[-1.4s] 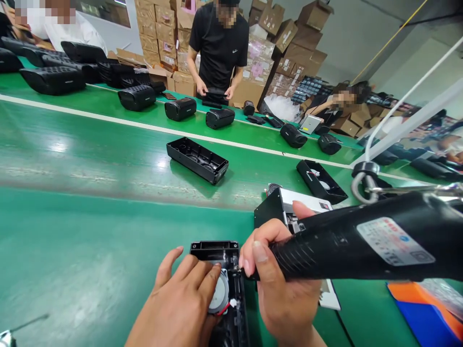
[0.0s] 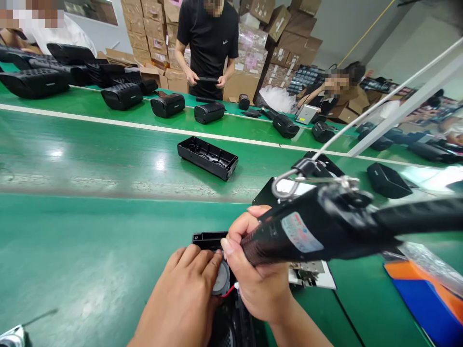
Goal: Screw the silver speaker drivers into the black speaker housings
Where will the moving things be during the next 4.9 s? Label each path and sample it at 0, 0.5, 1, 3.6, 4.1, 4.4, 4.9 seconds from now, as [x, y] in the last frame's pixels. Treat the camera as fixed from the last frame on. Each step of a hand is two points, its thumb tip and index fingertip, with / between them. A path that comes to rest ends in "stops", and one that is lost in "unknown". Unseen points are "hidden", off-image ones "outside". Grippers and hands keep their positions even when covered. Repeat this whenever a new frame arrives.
black electric screwdriver: [304, 228] [269, 224] hidden outside outside outside outside
silver speaker driver: [219, 278] [213, 273] [219, 282] [221, 301] [219, 291] stops
silver speaker driver: [10, 339] [10, 339] [10, 339] [10, 339] outside outside [211, 345]
left hand: [207, 287]/[225, 257] [208, 283]/[220, 265] [209, 293]/[230, 262] outside/[216, 305] outside unknown
right hand: [225, 237]/[244, 218] [224, 242]/[240, 238] unknown

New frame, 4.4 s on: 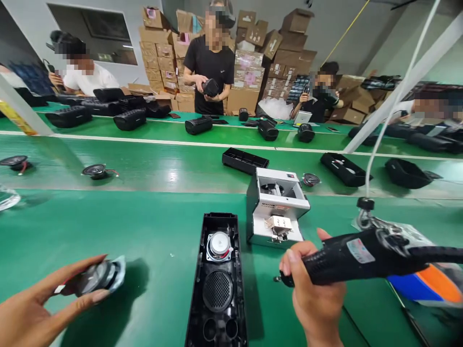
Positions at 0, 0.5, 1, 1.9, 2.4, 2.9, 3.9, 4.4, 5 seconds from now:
black electric screwdriver: [351, 257] [368, 271] [373, 275] [377, 276] [380, 254] [392, 207] [307, 230] [310, 249] [268, 237]
silver speaker driver: [129, 286] [217, 291] [221, 291] [222, 287] stops
right hand: [289, 247]/[317, 227] [296, 250]/[321, 236] [297, 251]/[325, 240] [298, 251]/[329, 239] [308, 240]/[344, 221] [297, 204]/[331, 187] [239, 239]/[263, 212] [228, 252]/[237, 247] [229, 250]/[242, 242]

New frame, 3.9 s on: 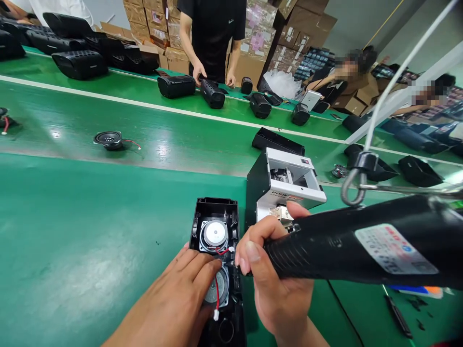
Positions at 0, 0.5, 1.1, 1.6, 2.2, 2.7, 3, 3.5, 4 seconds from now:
black electric screwdriver: [362, 243] [348, 263] [288, 240] outside [439, 314] outside outside [381, 336] outside
silver speaker driver: [215, 286] [219, 285] [223, 289] [217, 286] [213, 293] [213, 291] [215, 290] [218, 288] [222, 295]
left hand: [196, 296]/[229, 267] [201, 293]/[227, 271] [194, 283]/[221, 262] [195, 284]/[222, 263] [198, 299]/[228, 277] [203, 301]/[226, 284] [207, 297]/[228, 280] [210, 299]/[228, 285] [208, 297]/[235, 275]
right hand: [249, 241]/[285, 208] [231, 254]/[243, 249] [235, 256]/[255, 248] [334, 207]/[408, 187] unknown

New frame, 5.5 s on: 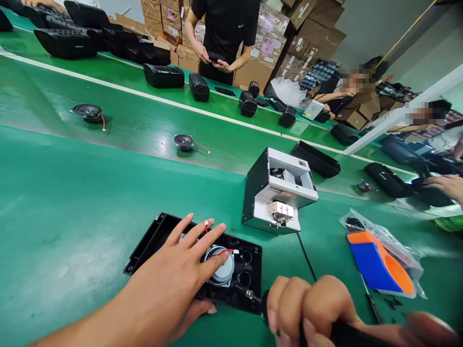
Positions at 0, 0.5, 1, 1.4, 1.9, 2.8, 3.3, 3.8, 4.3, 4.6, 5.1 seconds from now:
black electric screwdriver: hidden [338, 321] [320, 339] outside outside [390, 282] [342, 303] [335, 304] [329, 305] outside [452, 241]
black speaker housing: [199, 263] [199, 262] [199, 262] [205, 261] [205, 269] [223, 272] stops
left hand: [219, 305]/[231, 257] [219, 308]/[230, 258] [216, 314]/[229, 260] [203, 239]/[219, 248] [181, 255]/[215, 231] [197, 265]/[223, 233] [197, 268]/[223, 233] [198, 269]/[226, 233] [189, 260]/[221, 230] [189, 254]/[216, 222] [190, 247]/[213, 219]

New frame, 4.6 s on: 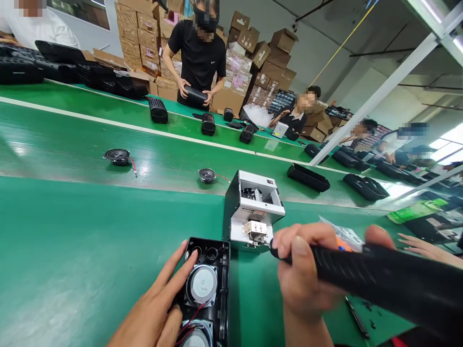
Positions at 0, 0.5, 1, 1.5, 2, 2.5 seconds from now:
black electric screwdriver: [376, 277] [363, 248] [303, 329] [293, 305] [299, 301] [311, 295]
left hand: [164, 296]/[194, 254] [165, 288]/[191, 250] [168, 291]/[194, 253] [170, 293]/[194, 253] [171, 291]/[196, 252] [169, 283]/[189, 251]
right hand: [295, 236]/[317, 239] [283, 230]/[325, 214] [257, 320]/[274, 320] [233, 301]/[266, 262] [219, 300]/[247, 269] [233, 290]/[267, 246]

